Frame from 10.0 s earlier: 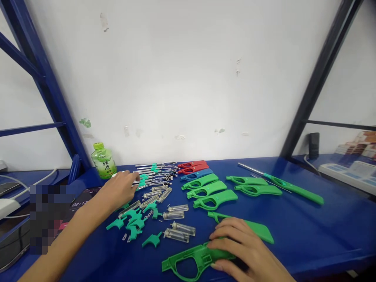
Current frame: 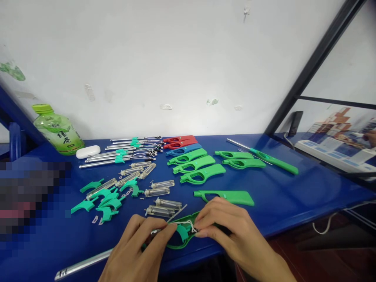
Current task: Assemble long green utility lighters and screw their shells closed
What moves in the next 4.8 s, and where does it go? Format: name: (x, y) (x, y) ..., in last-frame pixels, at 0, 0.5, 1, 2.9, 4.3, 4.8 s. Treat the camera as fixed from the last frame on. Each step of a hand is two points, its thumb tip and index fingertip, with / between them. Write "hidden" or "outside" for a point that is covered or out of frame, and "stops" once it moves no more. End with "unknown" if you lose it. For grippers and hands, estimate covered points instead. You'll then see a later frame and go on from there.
left hand: (155, 235)/(175, 226) (152, 231)/(176, 224) (149, 232)/(177, 221) (170, 239)/(177, 226) unknown
right hand: (195, 229)/(197, 236) (195, 227)/(196, 235) (196, 225)/(196, 234) (205, 222)/(196, 234) (202, 230)/(196, 232) (197, 226)/(198, 233)

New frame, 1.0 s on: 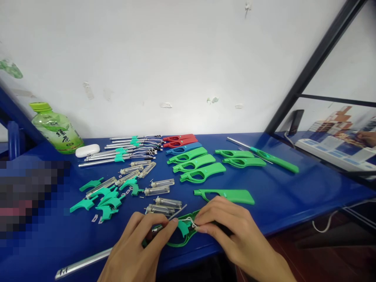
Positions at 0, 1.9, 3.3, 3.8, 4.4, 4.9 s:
left hand: (149, 231)/(177, 220) (170, 238)/(176, 225) unknown
right hand: (196, 223)/(196, 232) (205, 220)/(195, 233) (202, 228)/(196, 231) (196, 224)/(197, 231) (192, 226)/(196, 233) (193, 228)/(195, 233)

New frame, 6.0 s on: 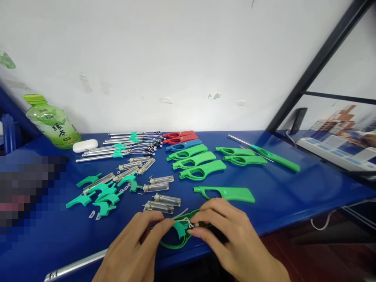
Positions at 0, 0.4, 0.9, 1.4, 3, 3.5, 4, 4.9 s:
left hand: (151, 233)/(171, 219) (149, 236)/(169, 220) (147, 234)/(170, 221) (148, 232)/(170, 222) (152, 236)/(174, 224) (172, 235)/(177, 222) (172, 239)/(173, 222) (175, 236)/(176, 219)

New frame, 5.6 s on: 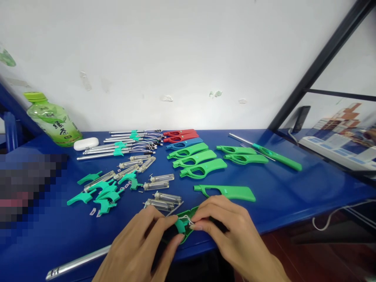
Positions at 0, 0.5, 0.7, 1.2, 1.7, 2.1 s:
right hand: (191, 216)/(193, 226) (188, 220)/(191, 227) (188, 223)/(194, 224) (192, 223)/(184, 225) (195, 223)/(186, 223) (198, 231)/(187, 223)

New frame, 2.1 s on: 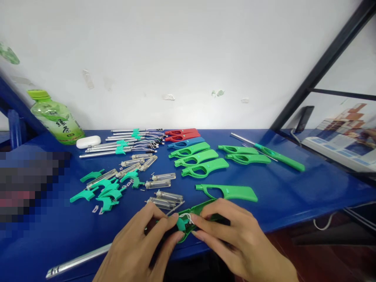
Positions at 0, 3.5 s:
open green lighter shell half: (195, 212) (171, 229)
metal lighter tube with wired teal trigger: (102, 251) (112, 241)
right hand: (200, 230)/(189, 222) (155, 207)/(162, 204)

